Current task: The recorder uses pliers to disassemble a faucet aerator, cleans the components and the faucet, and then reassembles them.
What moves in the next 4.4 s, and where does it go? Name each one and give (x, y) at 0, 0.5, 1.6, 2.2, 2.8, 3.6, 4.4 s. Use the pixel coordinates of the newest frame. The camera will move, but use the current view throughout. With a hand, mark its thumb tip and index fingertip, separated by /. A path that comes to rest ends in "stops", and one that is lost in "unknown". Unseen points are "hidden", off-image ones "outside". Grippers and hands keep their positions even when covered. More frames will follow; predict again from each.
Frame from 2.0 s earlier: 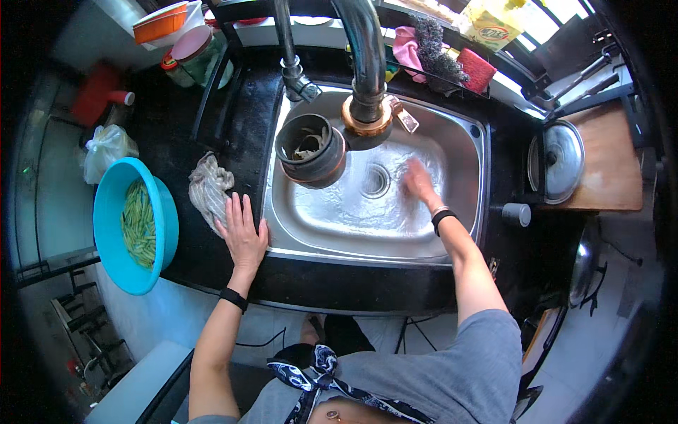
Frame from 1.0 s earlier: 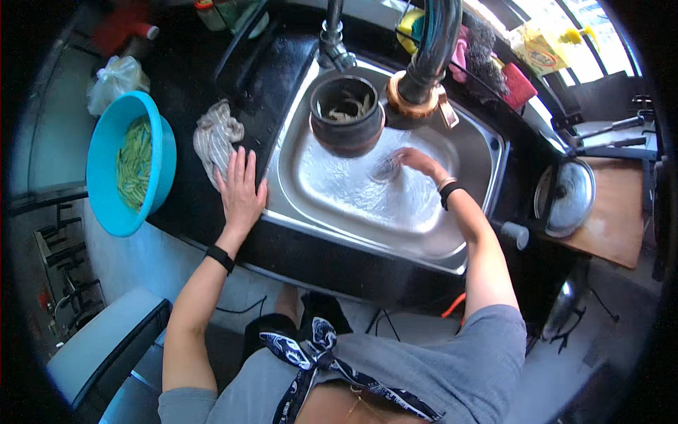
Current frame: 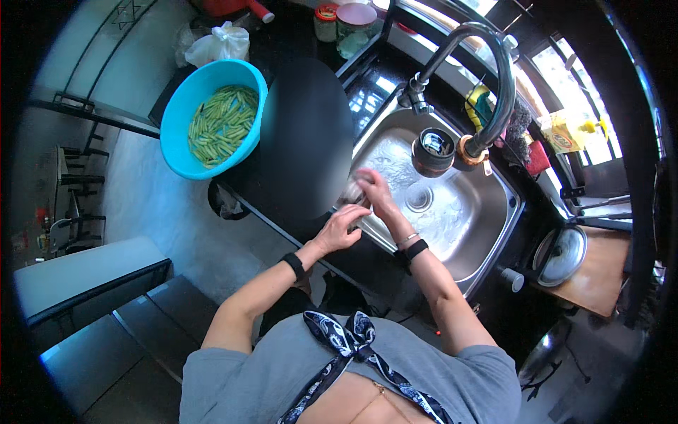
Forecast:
gray striped cloth: (354, 191) (348, 123) (370, 237) (386, 271) (366, 193) (308, 160) (308, 160)
orange-handled pliers: (463, 321) (463, 321) (463, 321) (463, 321) (463, 321) (457, 302) (423, 210)
left hand: (357, 226)/(369, 211) (299, 227)/(299, 210) (261, 226)/(262, 213) (359, 216)/(356, 218) (362, 164)/(373, 174) (362, 194)/(357, 168) (418, 189)/(419, 194)
right hand: (354, 187)/(353, 177) (352, 140)/(363, 123) (368, 241)/(373, 235) (387, 263)/(398, 241) (445, 314)/(472, 318) (447, 296)/(456, 289) (422, 214)/(421, 200)

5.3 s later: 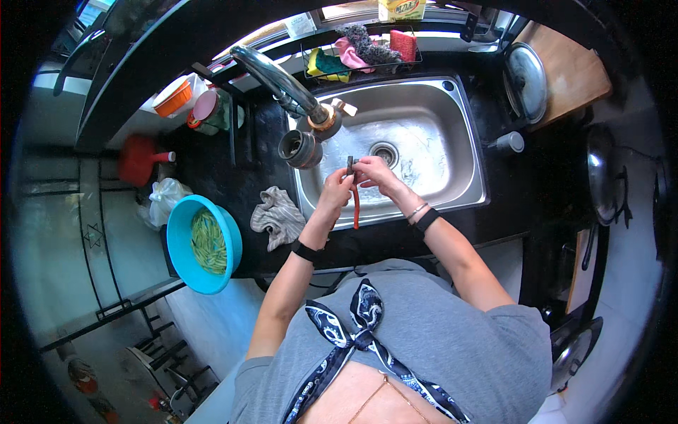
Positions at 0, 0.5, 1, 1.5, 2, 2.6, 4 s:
orange-handled pliers: (353, 181) (348, 177) (350, 169) (340, 181) (353, 165) (357, 153) (360, 174)
left hand: (351, 176)/(356, 174) (346, 172)/(348, 170) (350, 153)/(352, 157) (342, 163)/(344, 162) (351, 149)/(356, 149) (353, 152)/(356, 157) (359, 158)/(360, 164)
right hand: (355, 165)/(354, 172) (354, 152)/(348, 155) (363, 168)/(362, 166) (343, 137)/(341, 145) (362, 169)/(367, 161) (361, 160)/(363, 158) (353, 136)/(349, 141)

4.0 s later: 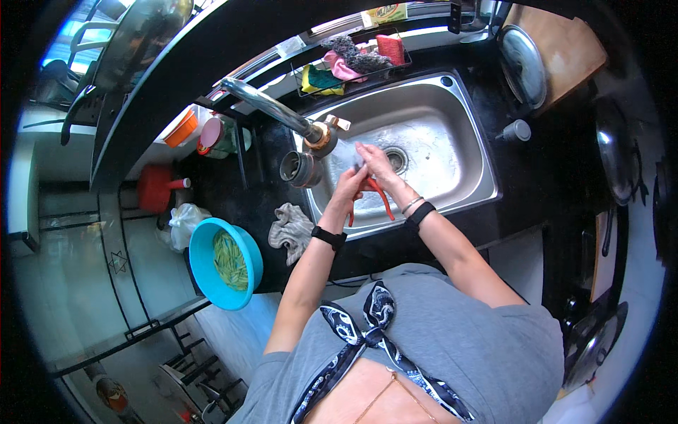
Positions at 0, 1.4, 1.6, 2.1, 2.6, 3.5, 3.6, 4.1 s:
gray striped cloth: (290, 230) (290, 230) (290, 230) (290, 230) (290, 230) (290, 230) (290, 230) (333, 235)
orange-handled pliers: (366, 184) (341, 204) (343, 214) (354, 187) (381, 172) (396, 177) (400, 178) (411, 184)
left hand: (365, 167)/(367, 173) (343, 197)/(341, 194) (339, 208)/(336, 204) (341, 170)/(350, 177) (370, 141)/(369, 141) (330, 199)/(318, 190) (325, 206)/(310, 196) (336, 239)/(330, 227)
right hand: (357, 146)/(354, 152) (448, 148)/(446, 149) (434, 151)/(434, 153) (357, 167)/(355, 172) (381, 183)/(368, 166) (404, 189)/(381, 181) (407, 187)/(386, 181) (415, 192)/(400, 190)

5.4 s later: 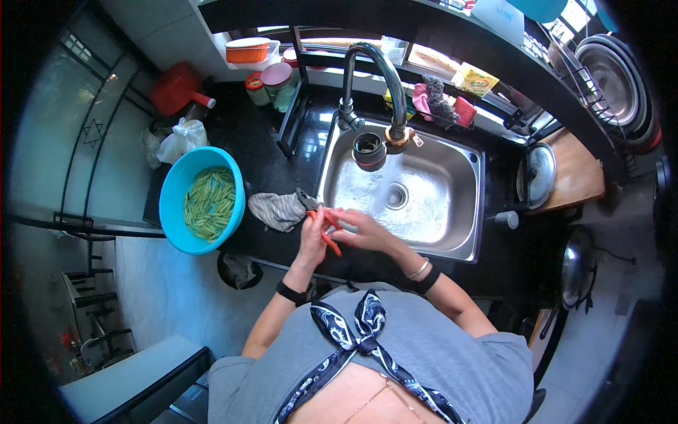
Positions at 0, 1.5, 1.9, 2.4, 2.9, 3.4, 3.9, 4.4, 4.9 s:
orange-handled pliers: (320, 217) (281, 211) stops
left hand: (318, 209)/(330, 210) (281, 204)/(289, 209) stops
right hand: (341, 231)/(336, 207) (384, 117)/(373, 121) (418, 115)/(400, 119) (424, 111)/(406, 124) (363, 125)/(354, 117) (377, 110)/(372, 112) (413, 112)/(415, 148) (414, 128)/(415, 144) (418, 146)/(413, 145)

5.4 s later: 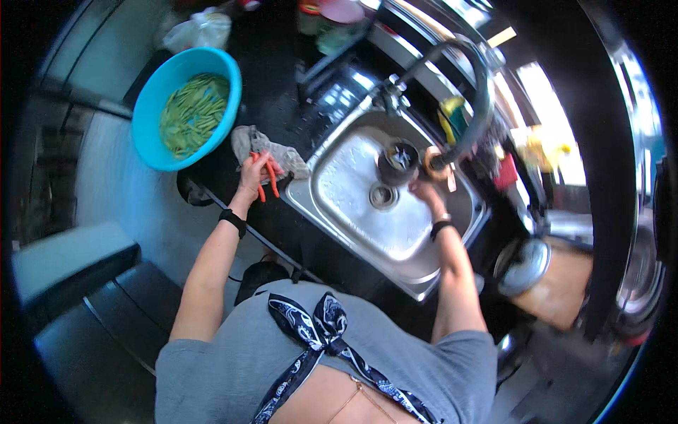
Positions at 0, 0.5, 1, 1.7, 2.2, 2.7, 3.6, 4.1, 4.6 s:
left hand: (265, 152)/(271, 159) (259, 152)/(267, 164) (267, 170)/(264, 171) (260, 169)/(253, 151) (350, 190)/(368, 203) (363, 153)/(373, 156) (288, 198)/(297, 181) (170, 200)/(167, 195) (169, 180)/(172, 180)
right hand: (409, 187)/(409, 176) (403, 175)/(406, 170) (395, 186)/(396, 183) (371, 204)/(366, 200) (377, 215)/(375, 204) (403, 151)/(403, 141) (433, 150)/(421, 135) (443, 167)/(439, 158) (467, 221)/(473, 225)

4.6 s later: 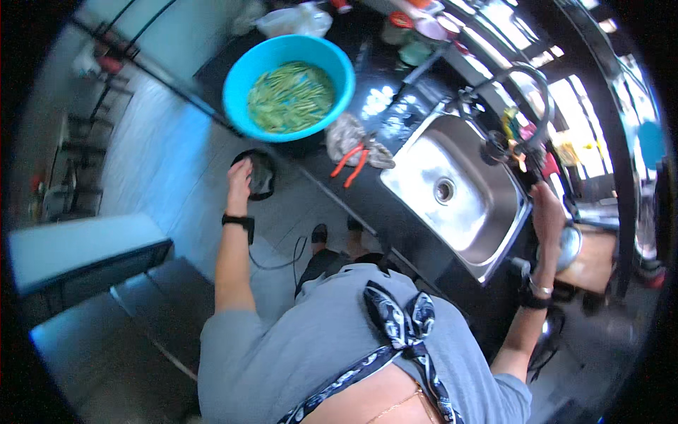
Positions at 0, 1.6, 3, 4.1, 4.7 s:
gray striped cloth: (353, 141) (353, 141) (353, 141) (355, 146) (371, 186)
orange-handled pliers: (358, 154) (358, 154) (358, 154) (344, 159) (336, 148)
left hand: (247, 159)/(249, 161) (460, 157)/(463, 150) (415, 178)/(424, 164) (351, 143)/(349, 135) (351, 126)/(351, 124)
right hand: (537, 189)/(539, 193) (478, 156)/(473, 154) (460, 171)/(457, 170) (377, 157)/(381, 140) (372, 205)/(371, 194)

